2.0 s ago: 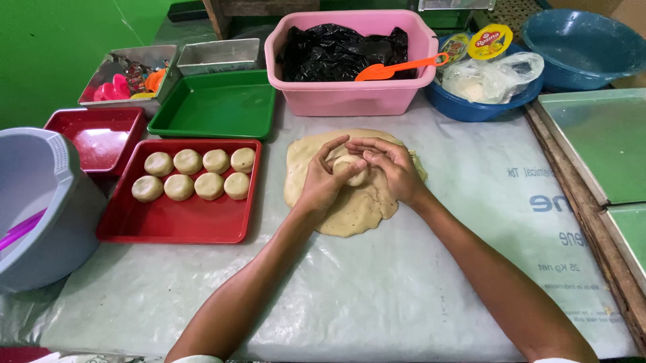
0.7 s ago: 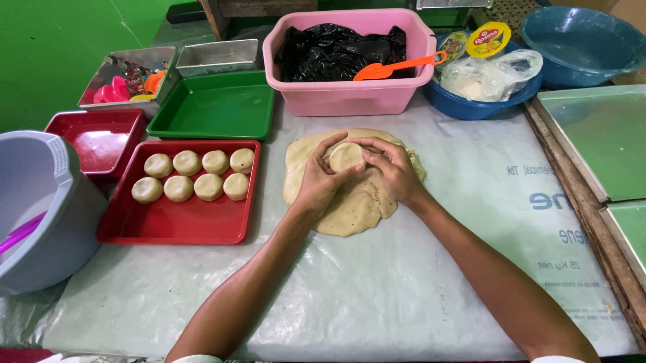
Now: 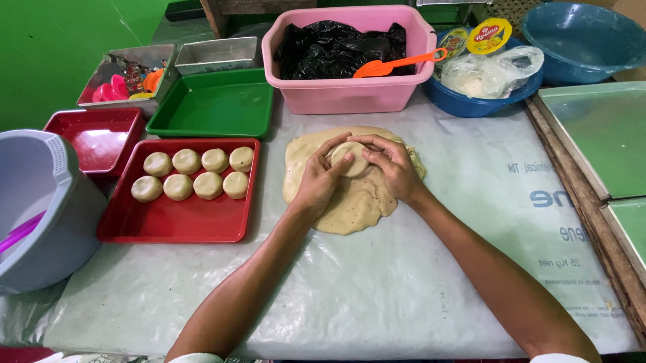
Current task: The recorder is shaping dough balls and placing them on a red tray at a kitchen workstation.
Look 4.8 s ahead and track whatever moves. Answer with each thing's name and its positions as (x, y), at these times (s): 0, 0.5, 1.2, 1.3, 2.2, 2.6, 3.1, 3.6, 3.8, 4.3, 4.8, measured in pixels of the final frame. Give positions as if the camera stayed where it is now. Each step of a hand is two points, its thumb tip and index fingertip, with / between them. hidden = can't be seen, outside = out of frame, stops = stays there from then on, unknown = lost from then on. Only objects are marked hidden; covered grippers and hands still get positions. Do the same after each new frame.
small round dough ball: (349, 158) (348, 156) (335, 165) (335, 167) (337, 169) (378, 175) (365, 171) (353, 167) (348, 166) (329, 169) (342, 176)
left hand: (349, 160)/(344, 140) (328, 144)/(336, 130) (343, 145)/(354, 137) (346, 145)/(352, 156) (327, 136)/(336, 171) (313, 142)/(374, 179) (320, 134)/(356, 131) (342, 149)/(353, 131) (364, 148)/(377, 154) (351, 149)/(347, 180) (310, 140)/(372, 156)
right hand: (366, 152)/(352, 139) (347, 160)/(349, 141) (340, 168)/(342, 160) (355, 161)/(350, 151) (345, 179)/(343, 147) (354, 168)/(353, 153) (358, 133)/(348, 174) (333, 178)/(335, 138) (336, 176)/(359, 125) (371, 153)/(362, 133) (324, 192)/(329, 156)

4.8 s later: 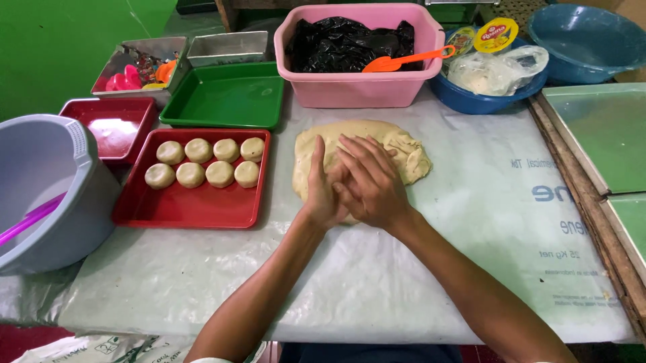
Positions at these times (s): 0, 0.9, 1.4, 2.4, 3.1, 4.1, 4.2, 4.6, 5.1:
small round dough ball: (347, 170) (374, 184) (354, 169) (380, 182) (370, 181) (351, 177) (373, 177) (348, 179) (396, 180)
left hand: (316, 134)/(377, 151) (337, 160)/(365, 131) (350, 157)/(337, 119) (379, 208)/(356, 117) (363, 205)/(352, 119) (342, 157)/(324, 114) (381, 183)/(354, 124) (334, 153)/(330, 111) (411, 222)/(389, 133)
right hand: (329, 186)/(335, 150) (372, 155)/(367, 117) (351, 178)/(356, 122) (393, 141)/(369, 117) (382, 155)/(360, 125) (360, 181)/(345, 132) (388, 156)/(373, 109) (359, 164)/(349, 135) (413, 135)/(396, 110)

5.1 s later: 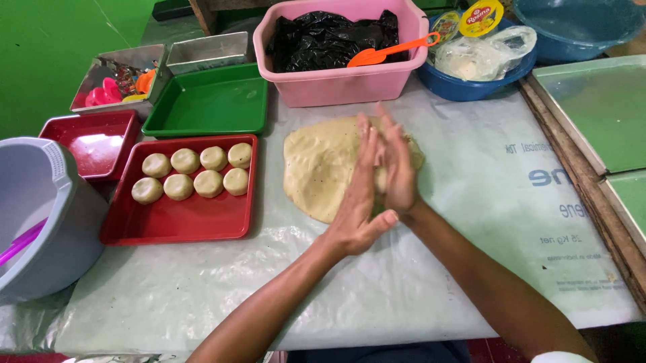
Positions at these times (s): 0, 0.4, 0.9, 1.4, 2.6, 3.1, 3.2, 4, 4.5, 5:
small round dough ball: (382, 178) (326, 180) (346, 158) (347, 169) (353, 175) (356, 171) (356, 172) (355, 167) (345, 164) (346, 169)
left hand: (397, 221)/(371, 132) (292, 139)/(291, 117) (342, 151)/(336, 147) (360, 167)/(330, 135) (358, 170)/(337, 136) (365, 177)/(330, 132) (366, 180)/(332, 132) (364, 167)/(334, 137) (368, 173)/(343, 127) (367, 173)/(343, 124)
right hand: (396, 132)/(378, 107) (327, 194)/(318, 150) (332, 173)/(340, 146) (336, 185)/(335, 153) (332, 192)/(332, 171) (338, 190)/(337, 168) (338, 194)/(336, 169) (333, 187)/(336, 163) (343, 166)/(336, 144) (357, 163)/(334, 146)

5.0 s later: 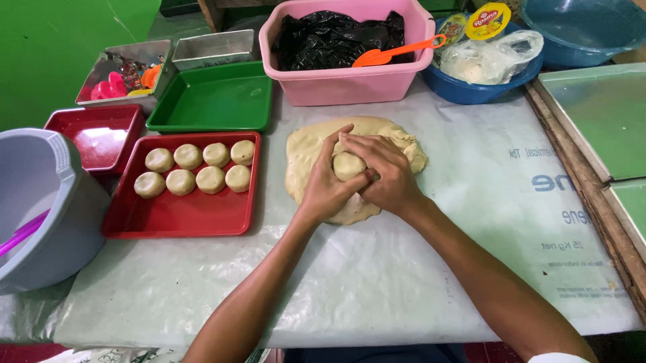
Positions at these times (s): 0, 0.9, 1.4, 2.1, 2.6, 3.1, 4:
small round dough ball: (349, 166) (338, 169) (341, 165) (338, 168) (342, 168) (343, 169) (337, 162)
left hand: (371, 171)/(347, 121) (363, 177)/(339, 125) (365, 178)/(341, 131) (360, 182)/(342, 129) (360, 181)/(341, 128) (360, 180)/(339, 127) (349, 162)/(338, 127)
right hand: (360, 161)/(337, 143) (330, 175)/(328, 160) (348, 166)/(335, 152) (332, 174)/(329, 161) (345, 167)/(332, 151) (353, 167)/(334, 153) (335, 174)/(331, 150)

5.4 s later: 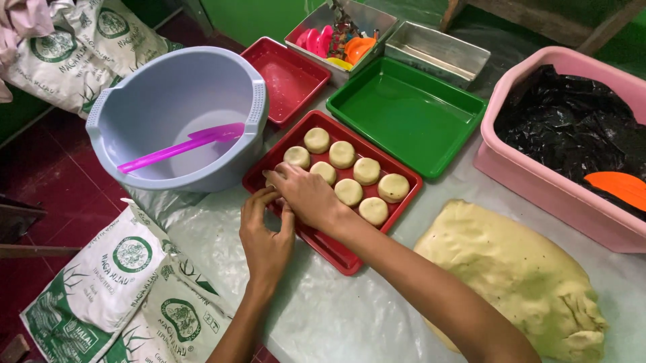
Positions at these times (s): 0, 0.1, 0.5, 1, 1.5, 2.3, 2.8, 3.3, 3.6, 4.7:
small round dough ball: (273, 189) (274, 187) (208, 204) stops
small folded piece of dough: hidden hidden hidden hidden hidden (489, 196) (497, 208) (506, 222) (510, 224) (512, 232)
left hand: (289, 205)/(282, 195) (291, 204)/(283, 193) (303, 208)/(298, 196) (391, 235)/(386, 216) (484, 256)/(481, 223) (484, 270)/(480, 201) (492, 257)/(493, 184) (492, 252)/(495, 190) (489, 249)/(492, 194) (488, 245)/(491, 197)
right hand: (283, 201)/(273, 183) (284, 199)/(273, 179) (302, 193)/(286, 179) (381, 186)/(373, 172) (495, 224)/(496, 209) (477, 205)/(494, 183) (491, 207)/(486, 185) (513, 216)/(499, 195) (507, 245)/(498, 202) (511, 234)/(496, 217)

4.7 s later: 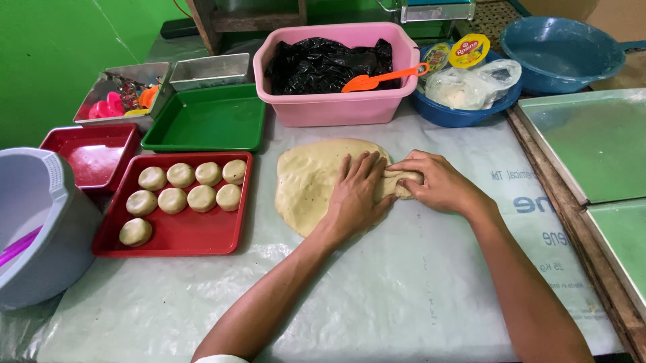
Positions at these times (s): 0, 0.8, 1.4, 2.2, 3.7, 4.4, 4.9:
small folded piece of dough: (405, 182) (405, 182) (406, 182) (406, 183) (414, 178) (412, 178) (420, 175)
left hand: (394, 200)/(385, 160) (394, 201)/(385, 162) (394, 200)/(385, 161) (393, 201)/(384, 162) (415, 203)/(406, 174) (411, 192)/(401, 181) (407, 191)/(400, 178)
right hand: (404, 183)/(391, 174) (403, 183)/(390, 172) (403, 183)/(392, 173) (402, 183)/(391, 172) (408, 188)/(412, 175) (411, 192)/(403, 168) (407, 189)/(416, 174)

